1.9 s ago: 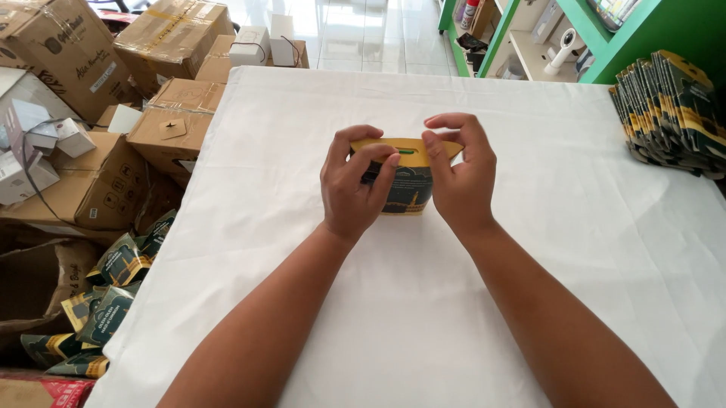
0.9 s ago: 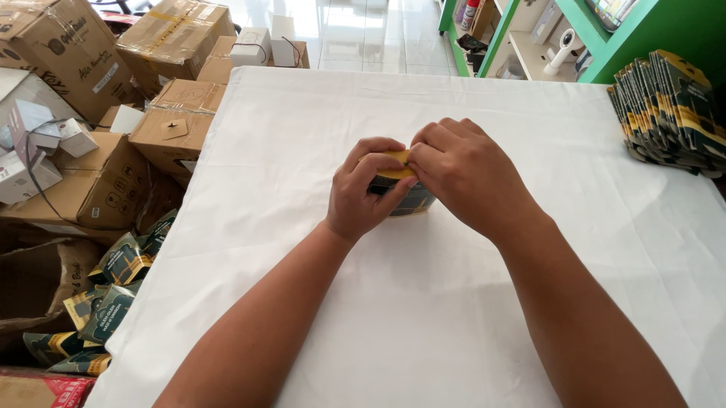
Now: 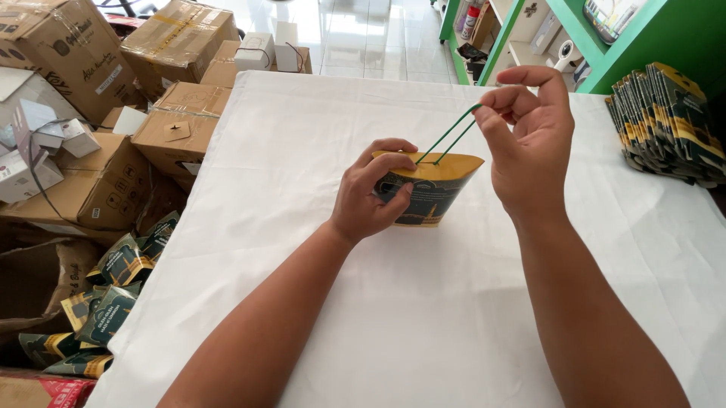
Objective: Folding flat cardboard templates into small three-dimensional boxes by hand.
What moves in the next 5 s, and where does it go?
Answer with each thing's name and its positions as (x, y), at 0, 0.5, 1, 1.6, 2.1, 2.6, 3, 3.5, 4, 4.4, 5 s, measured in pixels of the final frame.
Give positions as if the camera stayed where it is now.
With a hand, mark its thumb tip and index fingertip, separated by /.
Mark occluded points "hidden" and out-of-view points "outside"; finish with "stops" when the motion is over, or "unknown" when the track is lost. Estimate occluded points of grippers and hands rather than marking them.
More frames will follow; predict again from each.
green and gold gift box with green cord: (427, 188) (401, 159) (403, 147) (404, 149) (304, 96) (77, 217) (91, 314) hidden hidden hidden hidden
left hand: (406, 184)/(411, 168) (378, 143)/(355, 117) (385, 148)/(381, 134) (380, 163)/(398, 155) (289, 122)/(291, 117) (35, 239)/(32, 240) (41, 345)/(50, 346) (223, 141)/(211, 121) (409, 201)/(403, 174) stops
right hand: (482, 110)/(502, 84) (419, 151)/(421, 128) (447, 132)/(420, 126) (387, 196)/(390, 147) (390, 192)/(397, 151) (389, 193)/(388, 161) (389, 194)/(386, 169) (388, 194)/(388, 174) (489, 141)/(486, 133) (667, 119)/(670, 113) (690, 136)/(692, 143)

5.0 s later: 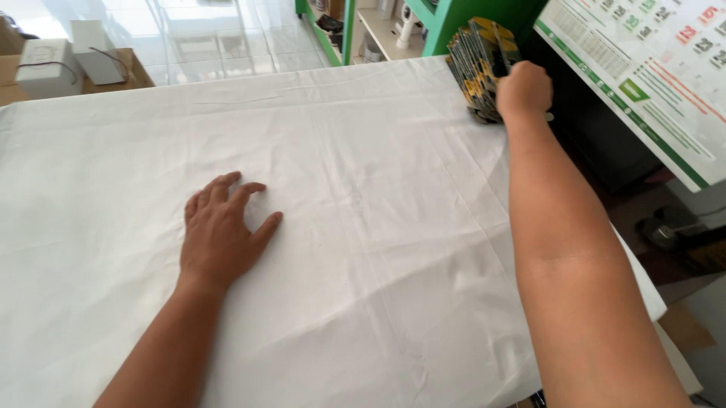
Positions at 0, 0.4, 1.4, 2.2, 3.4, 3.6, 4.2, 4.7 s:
green and gold gift box with black cord: (506, 54) outside (227, 152) (243, 175) (239, 210) (241, 207) stops
left hand: (276, 216)/(263, 190) (273, 209)/(255, 178) (178, 182)/(183, 180) (285, 232)/(186, 138) (224, 222)/(146, 173) (205, 216)/(208, 174) (189, 206)/(205, 193) (187, 208)/(204, 190)
right hand: (512, 80)/(515, 85) (498, 26)/(504, 33) (290, 170)/(278, 139) (254, 248)/(236, 170) (266, 195)/(260, 158) (264, 196)/(258, 160) (272, 179)/(288, 163) (277, 180)/(291, 175)

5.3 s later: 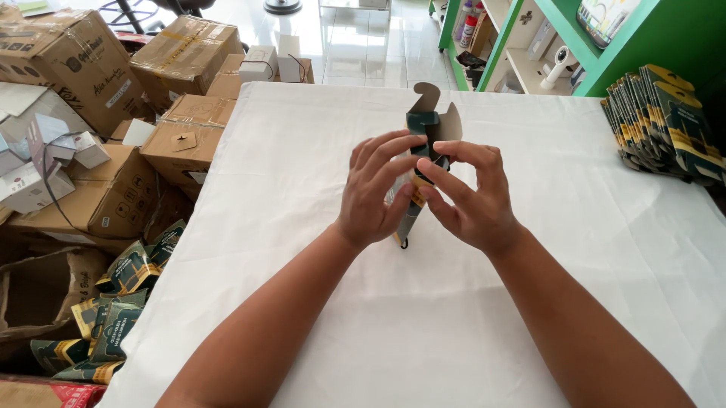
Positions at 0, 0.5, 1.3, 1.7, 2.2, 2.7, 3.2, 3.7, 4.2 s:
left hand: (415, 183)/(427, 161) (414, 186)/(419, 171) (409, 186)/(412, 172) (416, 190)/(420, 173) (366, 151)/(378, 127) (434, 204)/(433, 176) (429, 200)/(424, 170) (423, 195)/(423, 176) (404, 174)/(406, 150)
right hand: (424, 184)/(419, 165) (422, 186)/(431, 169) (422, 185)/(417, 176) (421, 195)/(445, 173) (453, 162)/(459, 139) (437, 183)/(431, 171) (436, 172)/(454, 165) (435, 183)/(429, 175) (427, 200)/(424, 164)

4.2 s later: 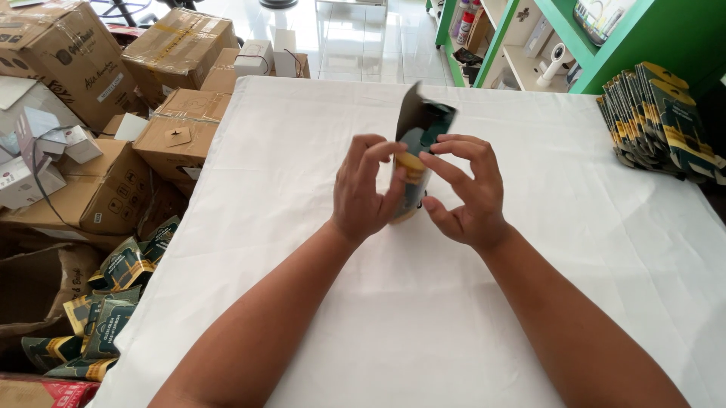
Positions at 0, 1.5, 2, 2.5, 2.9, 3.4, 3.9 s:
green and gold gift box with black cord: (415, 159) (427, 156) (427, 157) (430, 157) (428, 156) (420, 151) (419, 155)
left hand: (401, 169)/(403, 146) (414, 173)/(413, 157) (412, 174)/(411, 155) (412, 176)/(413, 161) (410, 175)/(411, 160) (401, 169)/(405, 143) (425, 163)/(417, 153)
right hand: (424, 196)/(421, 160) (416, 167)/(431, 169) (430, 152)/(429, 160) (429, 159)/(436, 173) (426, 171)/(436, 180) (427, 163)/(433, 122) (439, 162)/(436, 140)

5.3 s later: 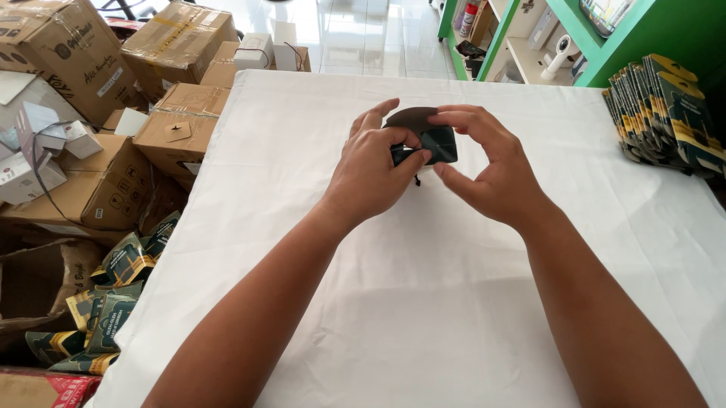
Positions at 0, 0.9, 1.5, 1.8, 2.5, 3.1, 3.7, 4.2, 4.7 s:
green and gold gift box with black cord: (421, 144) (406, 154) (410, 158) (416, 165) (425, 183) (418, 161) (421, 163) (424, 167) (412, 148)
left hand: (423, 155)/(424, 155) (385, 132)/(384, 116) (406, 177)/(375, 102) (427, 218)/(411, 146) (437, 235)/(425, 168) (437, 207)/(411, 155) (434, 205)/(410, 161) (436, 207)/(418, 167) (441, 186)/(399, 136)
right hand: (435, 163)/(432, 121) (446, 149)/(445, 118) (420, 171)/(428, 123) (430, 184)/(433, 104) (452, 138)/(443, 138) (425, 164)/(423, 130) (434, 151)/(440, 123) (438, 144)/(433, 138) (407, 173)/(440, 105)

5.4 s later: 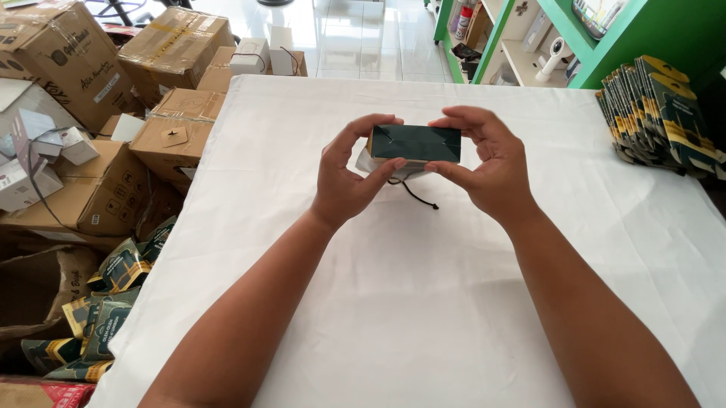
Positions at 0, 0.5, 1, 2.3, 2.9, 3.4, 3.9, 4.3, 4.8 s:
green and gold gift box with black cord: (412, 151) (410, 165) (408, 102) (410, 171) (412, 172) (414, 175) stops
left hand: (408, 160)/(389, 116) (405, 161)/(398, 136) (356, 128)/(340, 96) (424, 198)/(383, 113) (425, 201)/(387, 124) (427, 203)/(390, 128) (408, 175)/(399, 145) (404, 175)/(400, 147) (403, 175)/(401, 157)
right hand: (426, 168)/(446, 111) (425, 165)/(429, 136) (470, 116)/(492, 99) (468, 144)/(459, 154) (487, 114)/(489, 114) (464, 147)/(436, 131) (441, 156)/(436, 148) (430, 175)/(429, 147) (431, 178)/(430, 153)

